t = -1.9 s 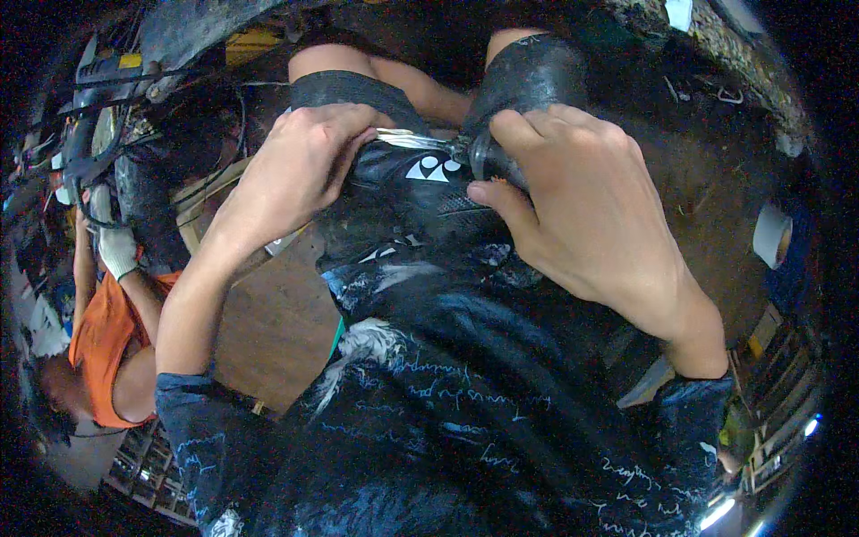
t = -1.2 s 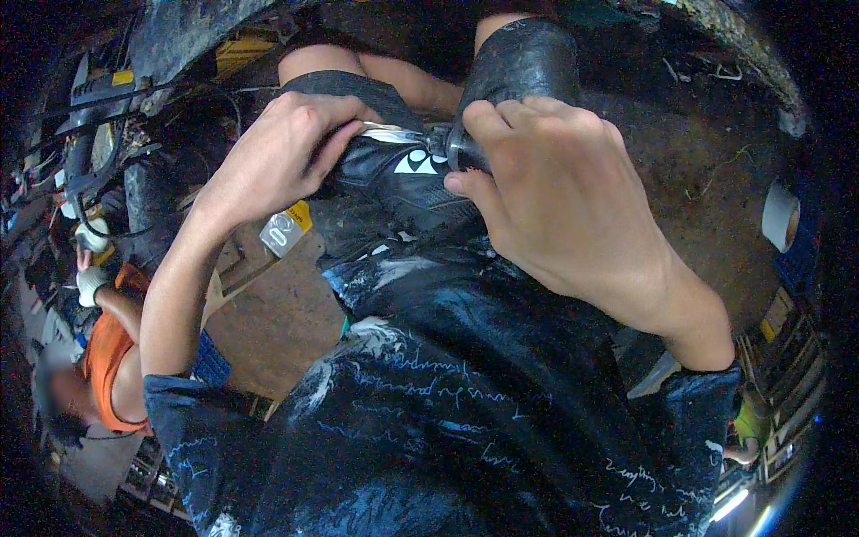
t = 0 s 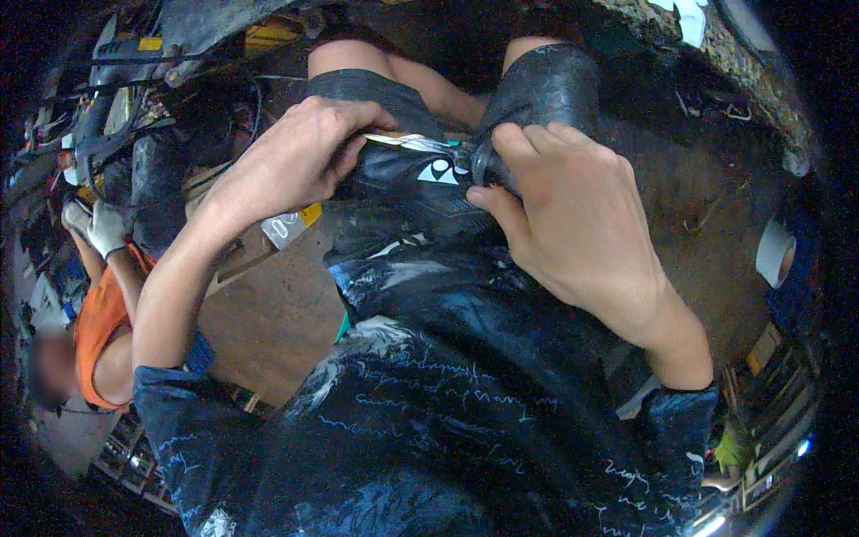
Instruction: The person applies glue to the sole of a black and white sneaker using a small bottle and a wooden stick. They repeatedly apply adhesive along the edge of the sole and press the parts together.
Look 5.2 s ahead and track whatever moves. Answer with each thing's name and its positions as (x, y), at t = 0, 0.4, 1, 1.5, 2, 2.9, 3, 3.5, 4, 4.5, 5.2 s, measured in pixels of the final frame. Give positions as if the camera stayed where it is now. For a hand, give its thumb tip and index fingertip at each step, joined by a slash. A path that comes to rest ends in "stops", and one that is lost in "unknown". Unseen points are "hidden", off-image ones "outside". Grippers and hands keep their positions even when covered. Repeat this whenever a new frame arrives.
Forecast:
black and white sneaker: (423, 165) (431, 168) (430, 170) (431, 169) (432, 170) (426, 169) (426, 172) (425, 172) (432, 175) (435, 177) (444, 180)
small glue bottle: (494, 162) (508, 180) (485, 182) (478, 185) (478, 186) (469, 184) (468, 182) (470, 186) (475, 191) (483, 197) (488, 202)
left hand: (358, 139)/(385, 128) (362, 156)/(380, 140) (356, 172)/(374, 144) (357, 165)/(384, 135) (359, 164)/(371, 147) (349, 167)/(357, 151) (351, 170)/(357, 155) (365, 148)/(361, 151) (372, 147)/(368, 150) (379, 150)/(372, 152) (395, 149)/(378, 154)
right hand: (483, 189)/(514, 159) (493, 201)/(513, 147) (480, 209)/(503, 168) (477, 212)/(488, 152) (473, 215)/(491, 156) (468, 213)/(479, 155) (468, 210)/(479, 151) (470, 210)/(480, 152) (470, 213)/(486, 157) (484, 216)/(500, 163) (494, 223)/(511, 172)

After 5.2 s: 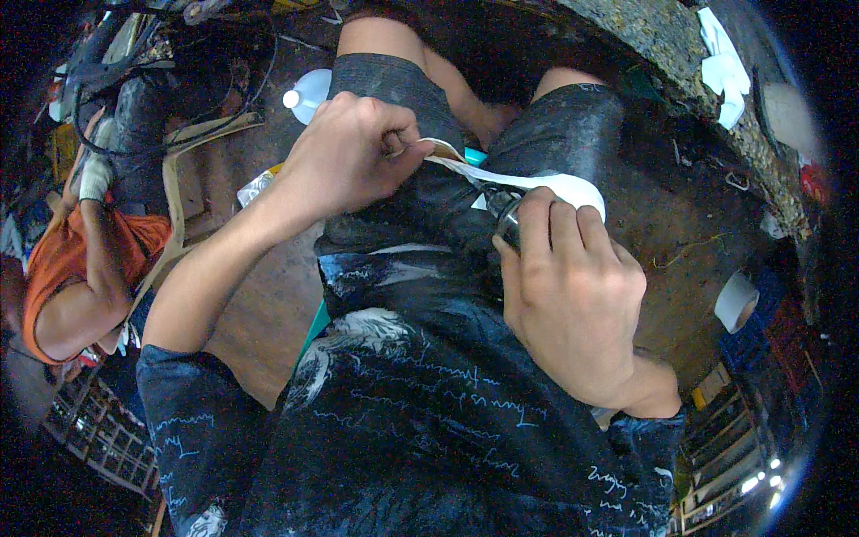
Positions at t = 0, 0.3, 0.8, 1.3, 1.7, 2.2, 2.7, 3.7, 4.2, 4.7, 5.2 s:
black and white sneaker: (464, 188) (471, 186) (465, 173) (467, 178) (467, 186) (469, 191) (471, 194) (437, 154) (432, 164) stops
small glue bottle: (513, 223) (516, 220) (512, 217) (520, 222) (532, 229) (543, 230) (554, 226) (556, 233) (531, 225) (508, 209) (499, 206)
left hand: (422, 146)/(402, 146) (427, 146)/(412, 145) (405, 150)/(418, 118) (412, 142)/(410, 128) (415, 151)/(400, 144) (430, 161)/(400, 160) (441, 166)/(403, 171) (399, 153)/(404, 121) (394, 167)/(394, 128) (392, 159)/(393, 131) (390, 162)/(384, 143)
right hand: (512, 243)/(543, 200) (513, 246)/(548, 199) (494, 230)/(533, 192) (503, 237)/(543, 197) (516, 244)/(551, 200) (538, 252)/(565, 198) (557, 250)/(574, 192) (518, 238)/(555, 187) (511, 239)/(533, 190) (496, 226)/(518, 177) (490, 230)/(514, 181)

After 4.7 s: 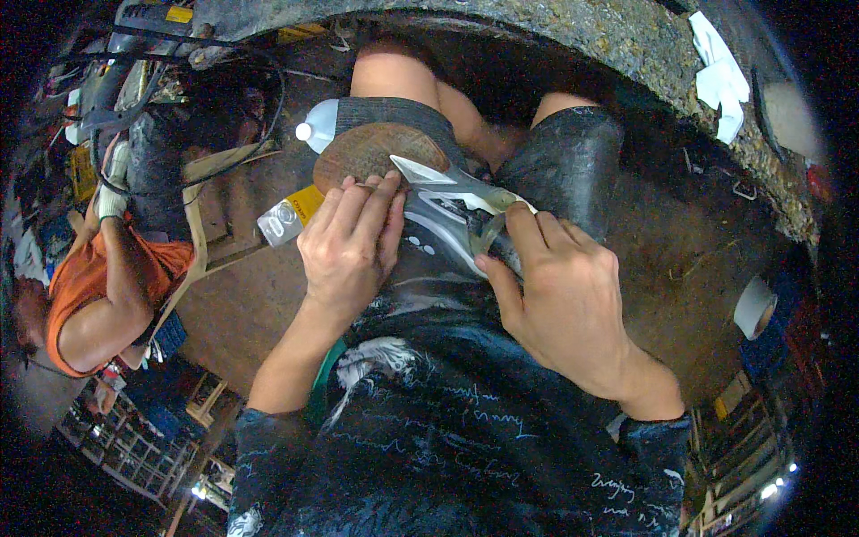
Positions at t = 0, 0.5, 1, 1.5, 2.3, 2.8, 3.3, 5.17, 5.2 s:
black and white sneaker: (429, 199) (430, 201) (426, 200) (421, 198) (419, 196) (415, 191) (417, 190) (444, 175) (442, 175)
small glue bottle: (503, 246) (495, 243) (478, 242) (465, 234) (454, 227) (439, 220) (463, 231) (506, 232) (505, 227)
left hand: (395, 199)/(393, 173) (393, 202)/(385, 185) (385, 193)/(371, 186) (377, 180)/(365, 162) (378, 175)/(365, 165) (376, 170)/(365, 164) (392, 212)/(370, 157) (374, 150)/(385, 125) (374, 149)/(384, 124)
right hand: (492, 262)/(512, 214) (488, 265)/(509, 217) (472, 268)/(498, 222) (467, 259)/(490, 213) (474, 248)/(484, 215) (444, 239)/(470, 214) (466, 241)/(486, 225) (480, 235)/(511, 189) (477, 233)/(510, 188)

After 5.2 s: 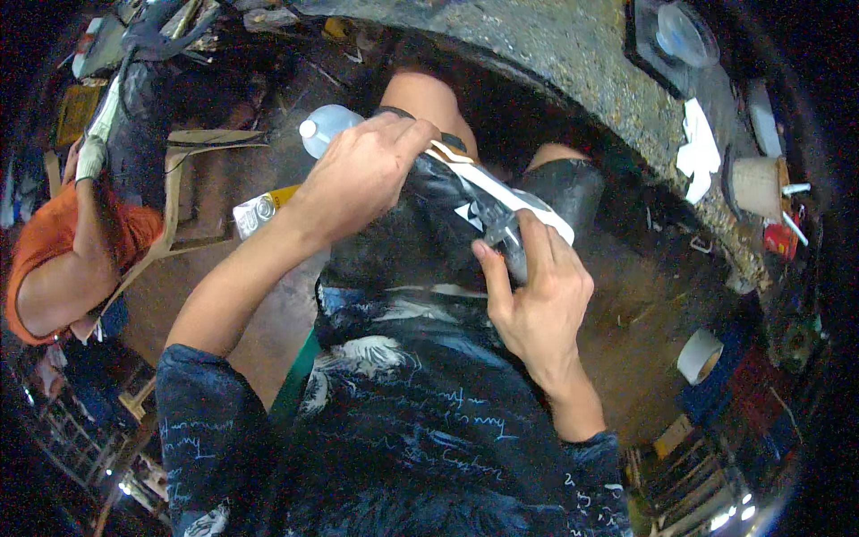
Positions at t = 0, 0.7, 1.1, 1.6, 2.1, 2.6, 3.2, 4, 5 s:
black and white sneaker: (460, 195) (453, 180) (442, 179) (438, 173) (436, 172) (430, 170) (427, 167) (434, 177) (439, 204)
small glue bottle: (510, 247) (489, 215) (474, 212) (479, 201) (477, 195) (472, 191) (478, 195) (500, 205) (513, 197)
left hand: (403, 157)/(420, 138) (410, 143)/(421, 132) (388, 148)/(416, 124) (381, 139)/(414, 121) (379, 138)/(414, 122) (366, 144)/(417, 116) (371, 133)/(389, 111) (367, 147)/(375, 132) (402, 119)/(370, 131)
right hand: (484, 249)/(520, 215) (477, 231)/(510, 189) (463, 228)/(493, 187) (467, 218)/(498, 172) (464, 215)/(491, 170) (463, 211)/(488, 168) (465, 207)/(491, 166) (486, 216)/(512, 172) (486, 200)/(506, 168)

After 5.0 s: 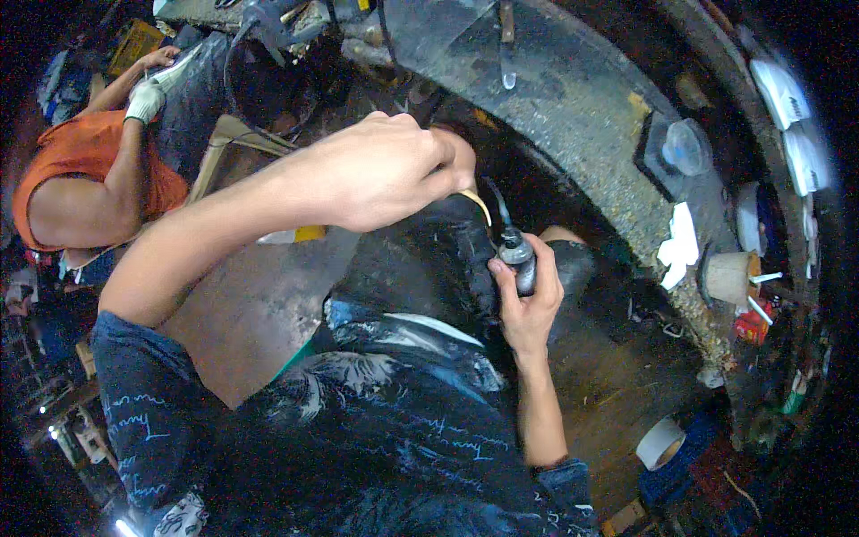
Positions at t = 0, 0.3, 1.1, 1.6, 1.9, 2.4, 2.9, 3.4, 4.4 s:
black and white sneaker: (467, 252) (520, 228) (513, 282) (529, 290) (534, 287) (541, 282) (548, 289) (540, 289) (535, 270)
small glue bottle: (519, 262) (571, 250) (599, 262) (607, 273) (609, 268) (617, 274) (627, 323) (626, 335) (616, 246)
left hand: (460, 179)/(426, 180) (506, 119)/(528, 147) (480, 187)/(479, 212) (559, 235)/(570, 216) (554, 235)/(572, 213) (577, 220)/(578, 213) (590, 273)/(611, 241) (589, 265)/(605, 241) (582, 222)/(585, 210)
right hand: (497, 261)/(519, 238) (562, 250)/(569, 235) (594, 257)/(603, 237) (595, 263)/(613, 246) (588, 260)/(611, 243) (592, 265)/(624, 248) (603, 314)/(634, 299) (597, 329)/(636, 306) (602, 241)/(609, 224)

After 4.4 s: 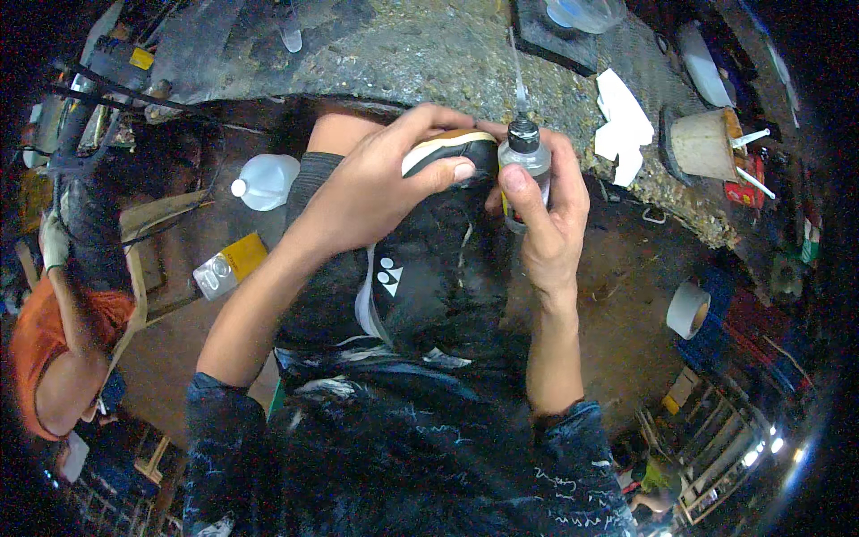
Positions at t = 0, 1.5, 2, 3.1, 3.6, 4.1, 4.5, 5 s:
black and white sneaker: (429, 242) (421, 252) (421, 246) (406, 236) (405, 231) (405, 229) (402, 228) (409, 225)
small glue bottle: (525, 166) (498, 178) (501, 168) (517, 195) (510, 183) (510, 177) (505, 176) (517, 191)
left hand: (465, 157)/(470, 135) (427, 158)/(419, 142) (410, 149)/(395, 139) (391, 148)/(377, 135) (388, 144)/(374, 136) (385, 141)/(373, 133) (384, 137)/(378, 129) (403, 128)/(393, 126)
right hand: (499, 171)/(508, 139) (462, 178)/(478, 142) (456, 180)/(491, 132) (521, 209)/(535, 164) (527, 201)/(533, 154) (530, 195)/(534, 151) (527, 197)/(530, 151) (524, 216)/(538, 158)

